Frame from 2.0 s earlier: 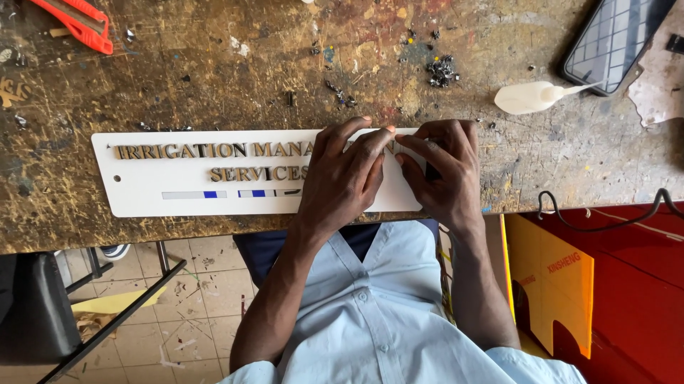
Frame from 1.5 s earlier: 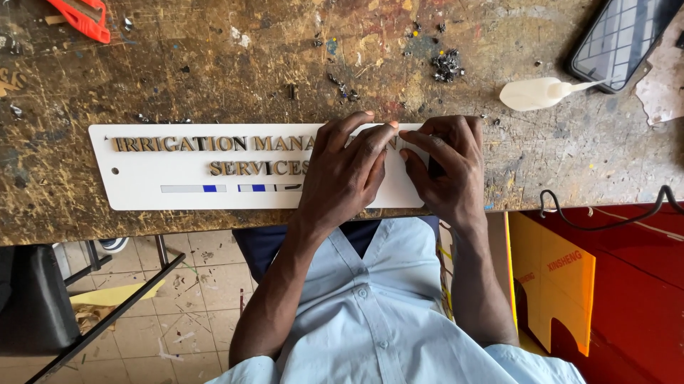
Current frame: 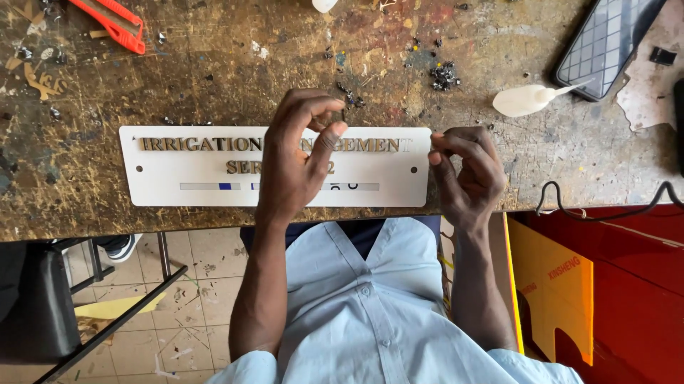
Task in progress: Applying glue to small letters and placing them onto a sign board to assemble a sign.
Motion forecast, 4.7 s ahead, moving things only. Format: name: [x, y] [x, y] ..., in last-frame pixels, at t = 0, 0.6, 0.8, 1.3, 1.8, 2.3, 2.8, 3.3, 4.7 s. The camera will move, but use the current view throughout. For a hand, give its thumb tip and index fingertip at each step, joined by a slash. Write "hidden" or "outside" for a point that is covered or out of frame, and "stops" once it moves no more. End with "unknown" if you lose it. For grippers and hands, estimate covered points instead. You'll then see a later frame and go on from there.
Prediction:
small black letter T: [342, 113] [393, 139] [400, 144] [410, 144] stops
left hand: [340, 121]/[345, 105] [390, 149]/[390, 128] [391, 155]/[397, 137] [403, 159]/[407, 137] [401, 157]/[405, 140] stops
right hand: [434, 151]/[432, 135] [395, 145]/[397, 129] [401, 149]/[402, 138] [415, 150]/[416, 136] [411, 151]/[412, 135] [412, 150]/[413, 134] [413, 152]/[416, 134] [417, 148]/[414, 134] [418, 144]/[414, 133]

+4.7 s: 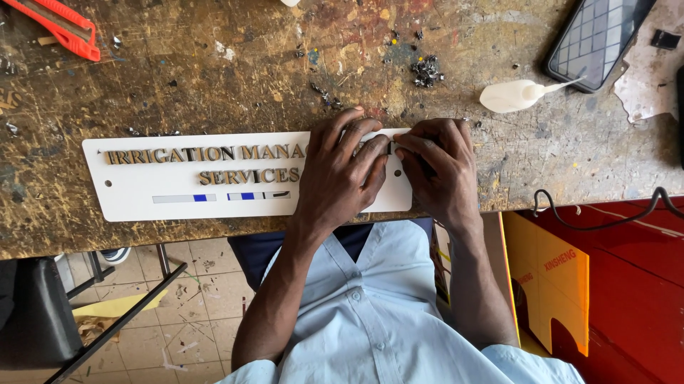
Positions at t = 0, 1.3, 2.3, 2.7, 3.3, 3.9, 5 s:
white sign board with raised lettering: [251, 175] [240, 177] [164, 185] [164, 186] [118, 217] [83, 260] [93, 344]
small black letter T: [389, 147] [379, 151] [295, 165] [299, 172] [265, 170] [180, 183] [139, 228]
left hand: [384, 155]/[386, 141] [287, 234]/[284, 223] [287, 232]/[276, 228] [280, 237]/[274, 238] [218, 248]/[205, 221] [160, 274]/[150, 250] [150, 338]/[154, 312]
right hand: [400, 147]/[396, 135] [379, 216]/[386, 119] [328, 186]/[335, 120] [321, 177]/[311, 142] [293, 163]/[288, 132] [209, 169]/[192, 158] [165, 201]/[162, 195]

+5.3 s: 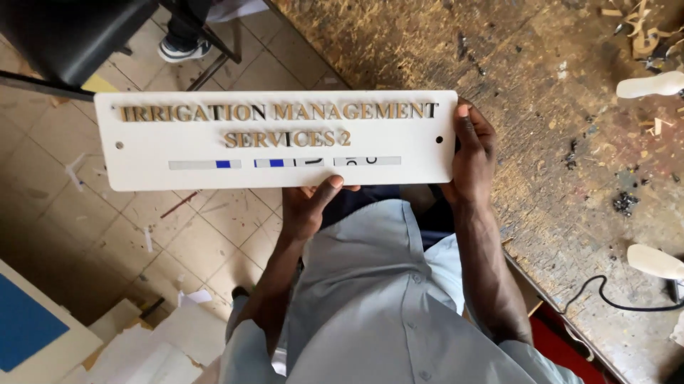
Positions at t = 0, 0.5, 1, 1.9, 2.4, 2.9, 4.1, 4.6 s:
white sign board with raised lettering: [280, 140] [232, 146] [262, 170] [257, 171] [242, 198] [278, 203] [264, 217] [268, 211]
small black letter T: [432, 110] [384, 108] [412, 126] [403, 123] [384, 132] [415, 134] [405, 168] [415, 169]
left hand: [341, 182]/[343, 159] [301, 187]/[280, 148] [330, 207]/[317, 175] [328, 201]/[298, 164] [311, 223]/[295, 188] [338, 220]/[308, 184] [289, 257]/[271, 218] [298, 241]/[283, 206]
right hand: [461, 110]/[442, 99] [413, 107]/[396, 93] [440, 126]/[422, 112] [431, 119]/[410, 102] [414, 125]/[393, 111] [443, 124]/[418, 115] [435, 153]/[413, 140] [423, 167]/[414, 149]

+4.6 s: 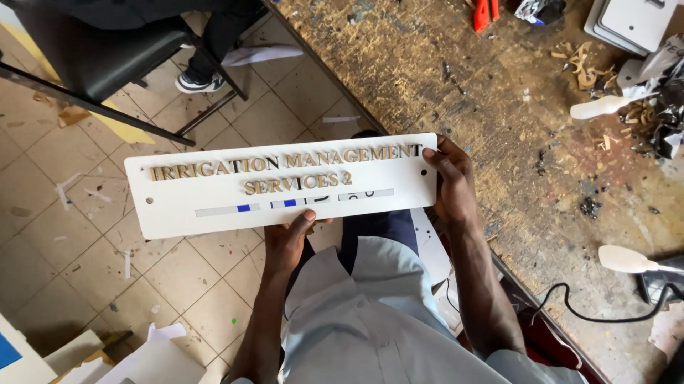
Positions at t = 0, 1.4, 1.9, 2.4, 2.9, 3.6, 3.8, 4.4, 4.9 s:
white sign board with raised lettering: [286, 183] [339, 171] [342, 169] [343, 169] [361, 165] [363, 145] stops
small black letter T: [417, 150] [468, 157] [470, 158] [471, 161] hidden hidden hidden hidden hidden
left hand: [312, 213]/[300, 182] [360, 201]/[357, 176] [364, 202]/[361, 177] [364, 203]/[362, 178] [377, 204]/[376, 184] [417, 171]/[374, 143] [417, 171]/[376, 144] [411, 169]/[374, 148] [410, 169]/[372, 151]
right hand: [424, 150]/[415, 139] [471, 158]/[467, 151] [472, 160]/[469, 151] [470, 162]/[470, 155] [489, 167]/[487, 159] [481, 163]/[485, 157] [482, 164]/[486, 158] [471, 168]/[475, 161] [473, 170]/[476, 163]

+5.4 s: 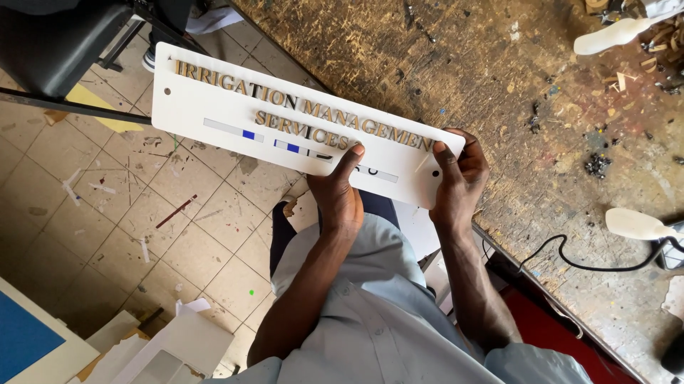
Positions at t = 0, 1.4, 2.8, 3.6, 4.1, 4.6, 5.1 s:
white sign board with raised lettering: [303, 125] [282, 127] [243, 133] [231, 138] [221, 140] [231, 133] [260, 138]
small black letter T: hidden [419, 139] [390, 116] hidden hidden hidden hidden
left hand: [363, 147]/[324, 128] [339, 141]/[306, 124] [297, 145]/[266, 130] [293, 154]/[254, 135] [298, 150]/[252, 136] [301, 143]/[256, 129] [300, 145]/[257, 129]
right hand: [437, 143]/[443, 134] [423, 141]/[427, 127] [401, 115]/[409, 95] [376, 116]/[385, 92] [366, 130]/[378, 107] [377, 133]/[387, 113] [401, 121]/[414, 98]

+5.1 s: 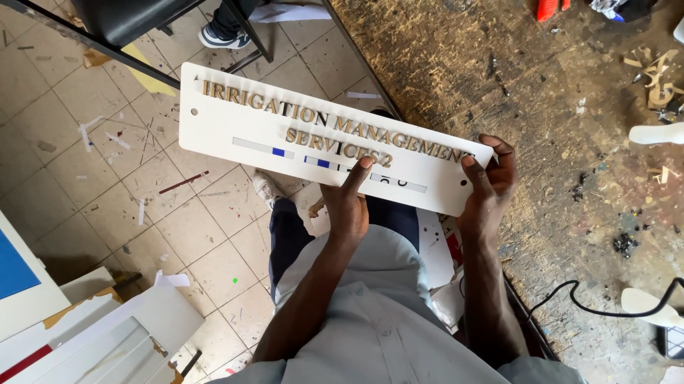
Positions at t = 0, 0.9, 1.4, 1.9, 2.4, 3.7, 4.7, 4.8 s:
white sign board with raised lettering: [331, 140] [355, 143] [342, 143] [359, 152] [388, 153] [420, 165] stops
small black letter T: hidden [489, 151] [471, 156] [490, 134] [511, 130] [541, 142] stops
left hand: [371, 157]/[329, 131] [403, 173]/[366, 137] [379, 169]/[345, 134] [390, 181]/[371, 149] [335, 181]/[329, 158] [378, 202]/[373, 179] stops
right hand: [467, 159]/[482, 141] [503, 147]/[520, 127] [476, 154]/[482, 135] [533, 143]/[527, 125] [535, 144]/[544, 127] [387, 169]/[381, 169] stops

